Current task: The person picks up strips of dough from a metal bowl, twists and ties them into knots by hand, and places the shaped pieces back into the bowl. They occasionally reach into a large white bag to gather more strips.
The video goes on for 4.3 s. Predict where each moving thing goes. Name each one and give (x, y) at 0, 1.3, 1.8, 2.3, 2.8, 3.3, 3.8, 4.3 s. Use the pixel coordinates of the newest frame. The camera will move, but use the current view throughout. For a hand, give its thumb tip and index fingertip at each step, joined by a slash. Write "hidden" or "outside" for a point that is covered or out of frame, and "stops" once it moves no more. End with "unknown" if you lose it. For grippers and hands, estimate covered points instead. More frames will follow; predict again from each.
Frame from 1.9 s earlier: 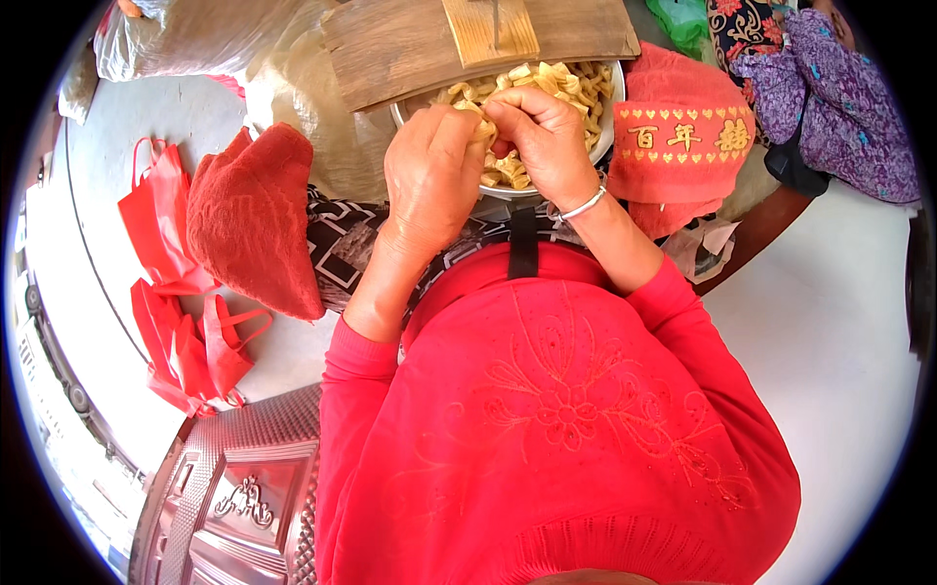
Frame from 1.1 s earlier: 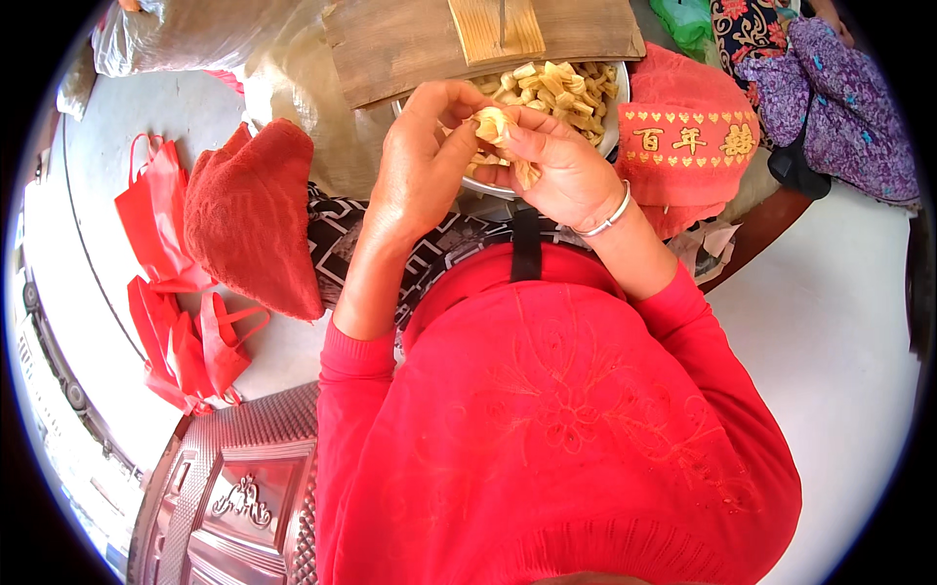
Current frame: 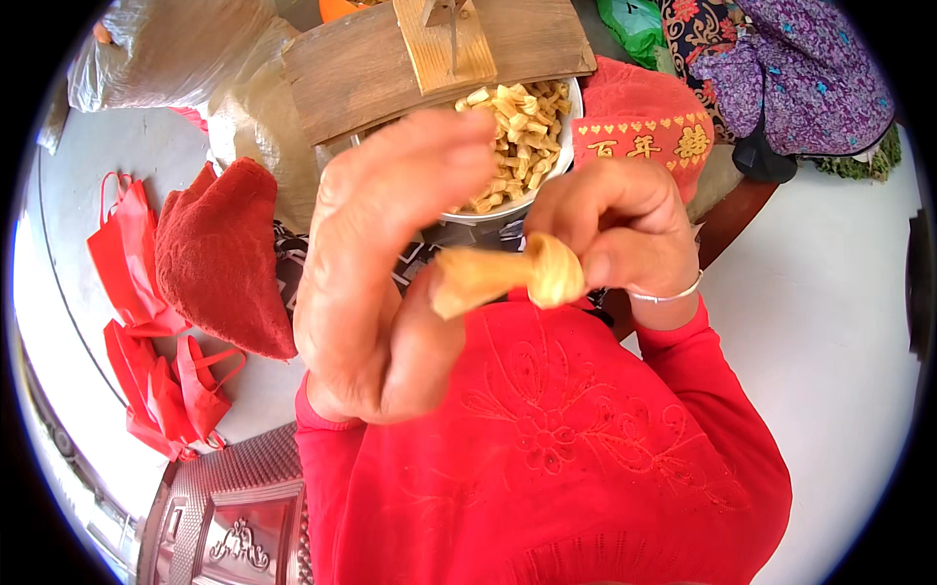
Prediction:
short yellow dough strip: (520, 273) (478, 203) (470, 210) (472, 173) (473, 112) (447, 50) (489, 63) hidden
left hand: (510, 329)/(565, 281) (481, 216)/(468, 200) (436, 219)/(433, 210) (441, 183)/(439, 178) (439, 120)/(439, 118) (414, 51)/(416, 50) (388, 65)/(389, 63) (477, 169)/(487, 151)
right hand: (580, 284)/(569, 258) (491, 202)/(480, 196) (507, 215)/(502, 204) (499, 164)/(483, 163) (506, 105)/(493, 103) (476, 42)/(467, 38) (502, 55)/(497, 51) (521, 148)/(509, 130)

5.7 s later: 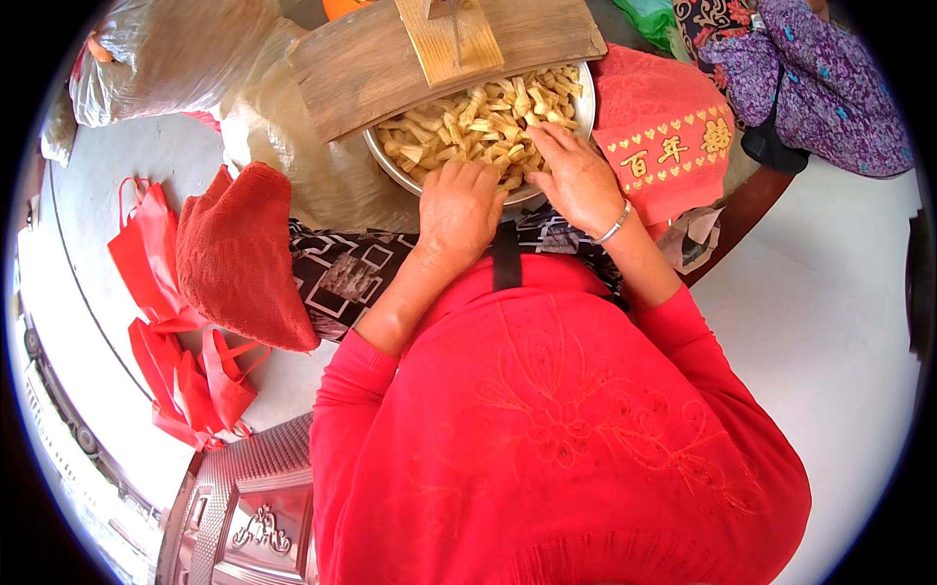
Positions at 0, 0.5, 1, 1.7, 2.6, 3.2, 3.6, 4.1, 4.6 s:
long yellow dough strip: hidden hidden hidden hidden hidden (376, 164) (368, 155) (384, 226) (218, 468)
left hand: (500, 194)/(492, 163) (473, 117)/(459, 96) (472, 167)/(464, 153) (424, 144)/(417, 141) (378, 196)/(371, 199) (328, 153)/(345, 159) (399, 163)/(402, 167) (380, 234)/(392, 234) (227, 545)/(266, 532)
right hand: (532, 171)/(531, 124) (480, 99)/(487, 79) (510, 130)/(512, 115) (509, 98)/(513, 92) (514, 100)/(514, 78) (507, 105)/(504, 85) (495, 111)/(492, 94) (463, 291)/(435, 242) (558, 298)/(572, 280)

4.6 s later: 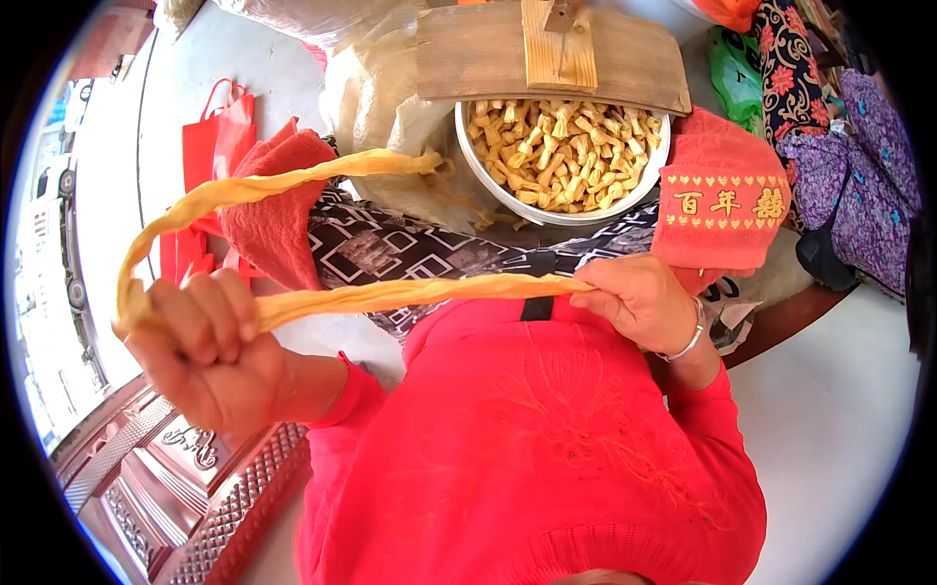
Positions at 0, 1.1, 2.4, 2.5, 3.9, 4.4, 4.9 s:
long yellow dough strip: (190, 263) (633, 158) (591, 125) (588, 126) (586, 134) (561, 63) (553, 104)
left hand: (144, 334)/(188, 357) (593, 120)/(602, 147) (585, 139)/(580, 128) (584, 134)/(577, 129) (570, 135)/(569, 138) (533, 53)/(536, 59) (541, 93)/(531, 98)
right hand: (576, 303)/(595, 292) (604, 166)/(582, 140) (588, 147)/(584, 138) (590, 143)/(588, 136) (603, 125)/(594, 131) (588, 64)/(585, 66) (579, 90)/(583, 81)

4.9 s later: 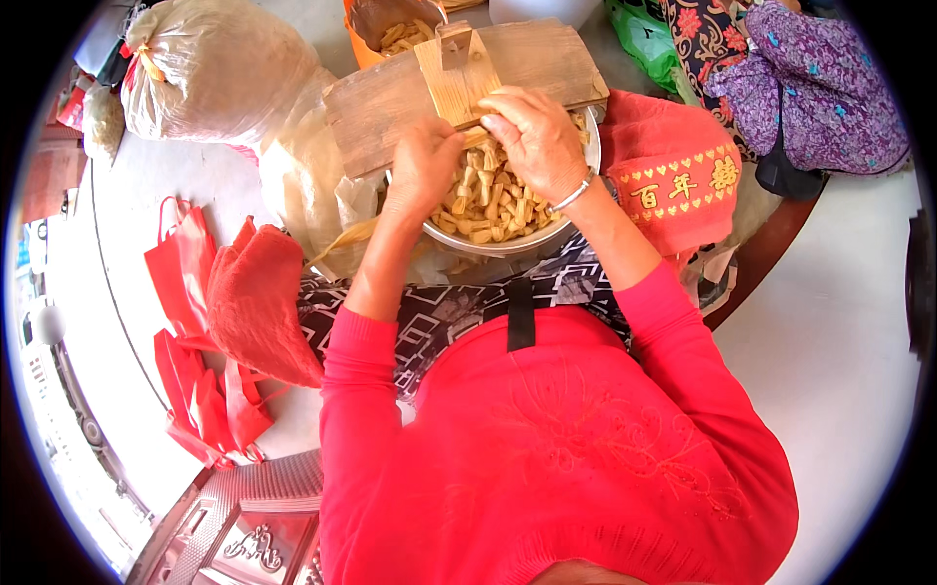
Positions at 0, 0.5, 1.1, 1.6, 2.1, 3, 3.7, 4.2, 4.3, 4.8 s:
long yellow dough strip: (471, 137) (508, 256) (514, 197) (503, 193) (495, 173) (496, 173) (463, 97) (453, 150) (475, 163) (532, 161)
left hand: (456, 131)/(450, 139) (485, 172)/(494, 195) (498, 215)/(494, 211) (510, 203)/(499, 177) (483, 189)/(498, 197) (474, 181)/(480, 192) (441, 89)/(441, 97) (464, 152)/(473, 164) (477, 172)/(490, 188) (515, 175)/(535, 163)
right hand: (488, 119)/(490, 109) (500, 263)/(474, 271) (517, 193)/(517, 193) (500, 205)/(491, 198) (502, 172)/(500, 169) (522, 160)/(513, 159) (489, 85)/(487, 82) (464, 153)/(472, 149) (479, 145)/(497, 153) (523, 159)/(501, 144)

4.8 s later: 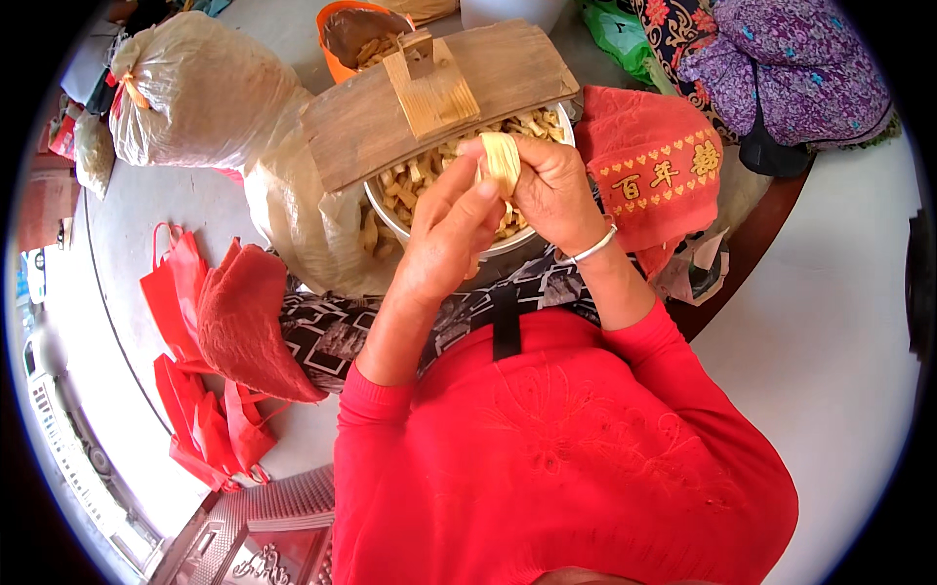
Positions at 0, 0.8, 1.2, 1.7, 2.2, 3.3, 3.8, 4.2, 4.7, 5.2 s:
long yellow dough strip: (499, 158) (492, 212) (473, 186) (475, 210) (479, 210) (447, 102) (447, 175) (466, 182) (465, 277) (501, 158)
left hand: (482, 173)/(504, 160) (481, 226)/(484, 194) (473, 187)/(465, 184) (456, 237)/(451, 236) (451, 221)/(453, 241) (419, 97)/(417, 102) (425, 157)/(435, 170) (457, 190)/(455, 191) (460, 208)/(454, 223) (515, 197)/(517, 168)
right hand: (490, 157)/(467, 145) (488, 207)/(469, 211) (478, 203)/(474, 195) (515, 136)/(504, 120) (513, 207)/(538, 217) (481, 99)/(491, 110) (458, 156)/(465, 111) (487, 189)/(483, 180) (474, 291)/(488, 302) (500, 173)/(487, 132)

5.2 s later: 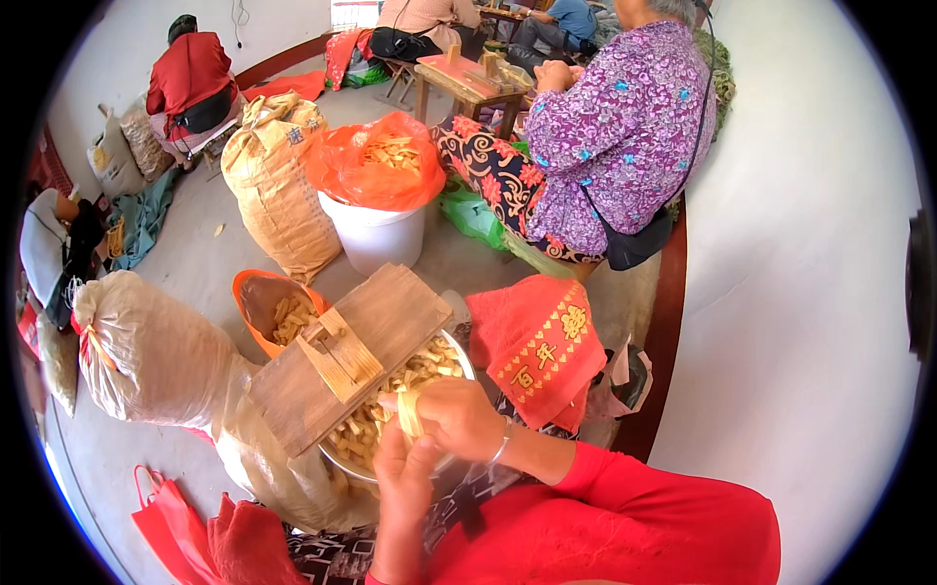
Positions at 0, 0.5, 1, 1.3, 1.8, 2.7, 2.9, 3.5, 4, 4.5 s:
long yellow dough strip: (408, 412) (414, 437) (412, 429) (409, 442) (396, 429) (409, 445) (412, 452) (404, 435) (363, 394) (348, 364)
left hand: (430, 437)/(424, 412) (426, 451)/(429, 458) (398, 444)/(399, 430) (422, 457)/(401, 431) (384, 432)/(395, 431) (395, 459)/(388, 456) (396, 466)/(392, 464) (396, 446)/(399, 448) (346, 407)/(350, 404) (327, 367)/(330, 369)
right hand: (413, 422)/(390, 400) (418, 439)/(415, 436) (405, 433)/(421, 444) (406, 438)/(397, 442) (404, 434)/(407, 432) (427, 443)/(445, 433) (434, 447)/(449, 439) (406, 428)/(400, 429) (377, 373)/(373, 377) (365, 349)/(365, 350)

